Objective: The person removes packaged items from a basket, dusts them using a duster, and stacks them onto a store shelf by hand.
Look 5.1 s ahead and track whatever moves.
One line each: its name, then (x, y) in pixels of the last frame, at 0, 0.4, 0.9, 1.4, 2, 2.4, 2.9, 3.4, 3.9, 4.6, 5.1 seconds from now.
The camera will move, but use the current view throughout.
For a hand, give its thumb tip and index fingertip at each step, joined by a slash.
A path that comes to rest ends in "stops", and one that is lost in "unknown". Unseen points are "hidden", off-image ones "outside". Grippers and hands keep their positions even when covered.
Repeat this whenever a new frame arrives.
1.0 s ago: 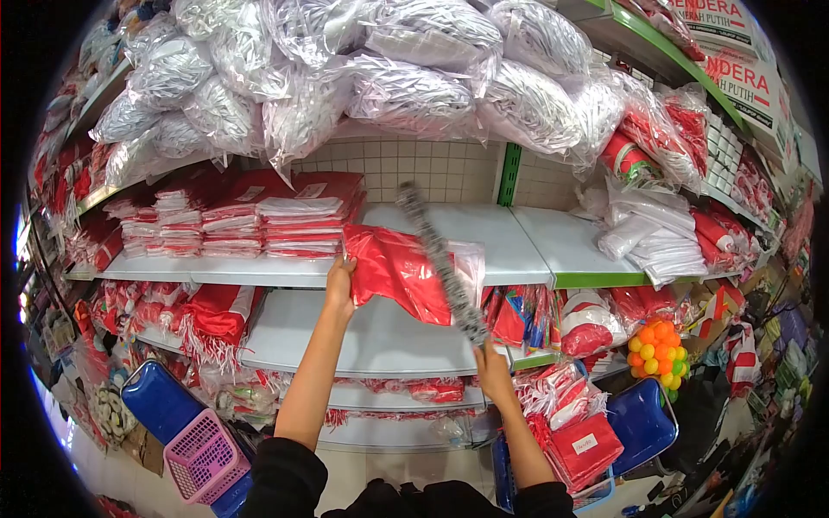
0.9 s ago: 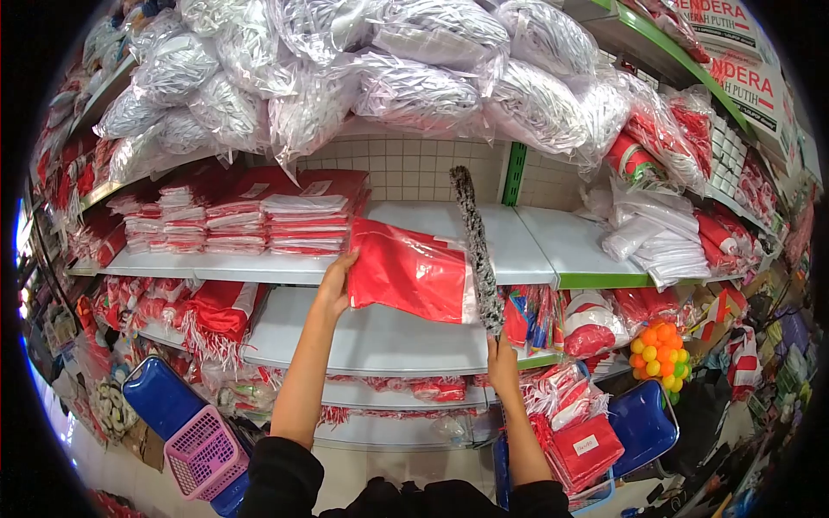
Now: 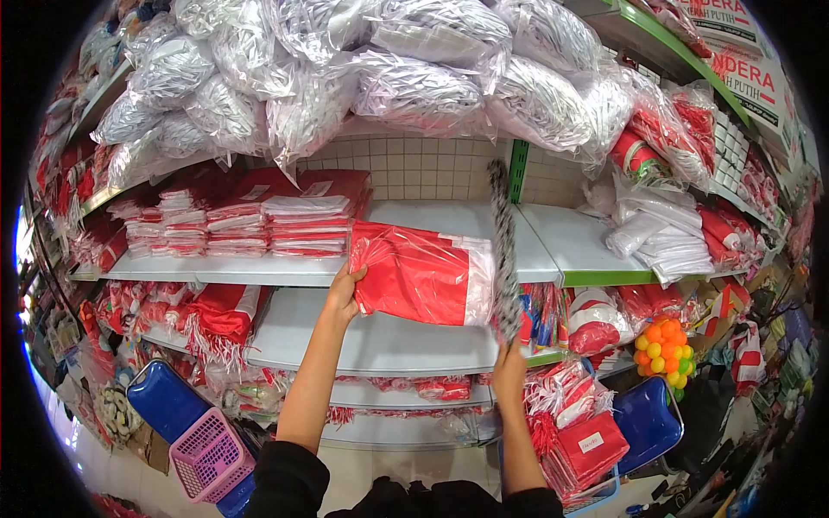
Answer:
grey feather duster: (505, 259) (519, 232) (521, 242) stops
red and white flag packet: (422, 275) (424, 275) (421, 286) (412, 293) (466, 240) (424, 246) (375, 207) (330, 193) (333, 189) (324, 199) (324, 199)
left hand: (365, 265)/(368, 251) (365, 266)/(367, 253) (356, 278)/(361, 263) (334, 282)/(340, 264) (301, 231)/(294, 202) (341, 275)/(364, 279) (291, 152)/(317, 142) (260, 182)/(266, 181) (270, 208)/(262, 189) (298, 276)/(298, 258) (413, 441)/(424, 436)
right hand: (502, 343)/(514, 334) (528, 278)/(533, 260) (477, 308)/(487, 297) (461, 300)/(464, 268) (481, 219)/(475, 180) (410, 223)/(409, 204) (330, 255)/(310, 237) (308, 211)/(296, 199) (304, 227)/(297, 206) (338, 302)/(330, 274) (448, 498)/(458, 489)

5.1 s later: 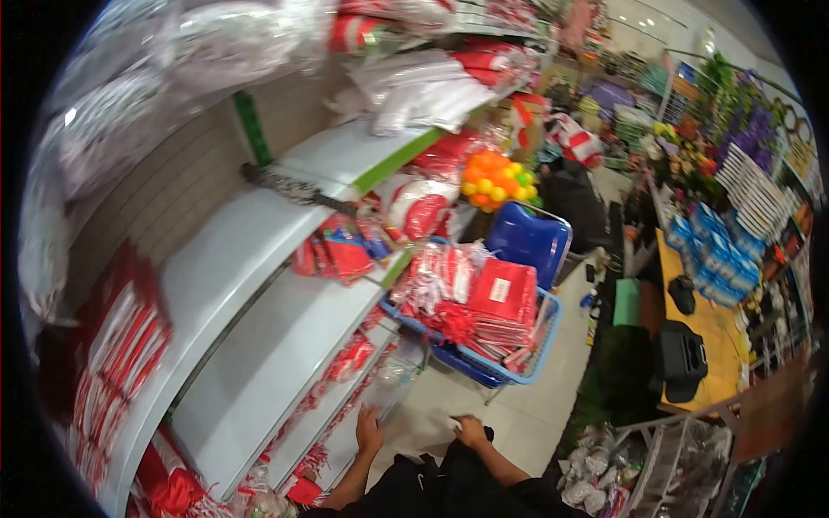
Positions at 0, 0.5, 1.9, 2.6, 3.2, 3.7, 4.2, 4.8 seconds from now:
grey feather duster: (299, 190) (299, 190) (299, 190) (299, 190) (299, 190) (299, 190) (288, 186) (309, 244)
red flag packet labeled 120x180: (504, 290) (504, 290) (506, 287) (510, 294) (469, 294) (293, 290) (249, 286) (247, 288)
left hand: (377, 422)/(379, 410) (437, 416)/(435, 417) (498, 316)/(471, 317) (496, 323)/(481, 308) (420, 319)/(406, 297) (241, 331)/(238, 315) (213, 329)/(211, 314) (200, 333)/(209, 318)
right hand: (453, 428)/(450, 416) (562, 470)/(562, 474) (521, 336)/(524, 314) (530, 325)/(536, 315) (525, 293)/(517, 279) (367, 245)/(361, 224) (319, 215)/(333, 206) (348, 334)/(356, 338)

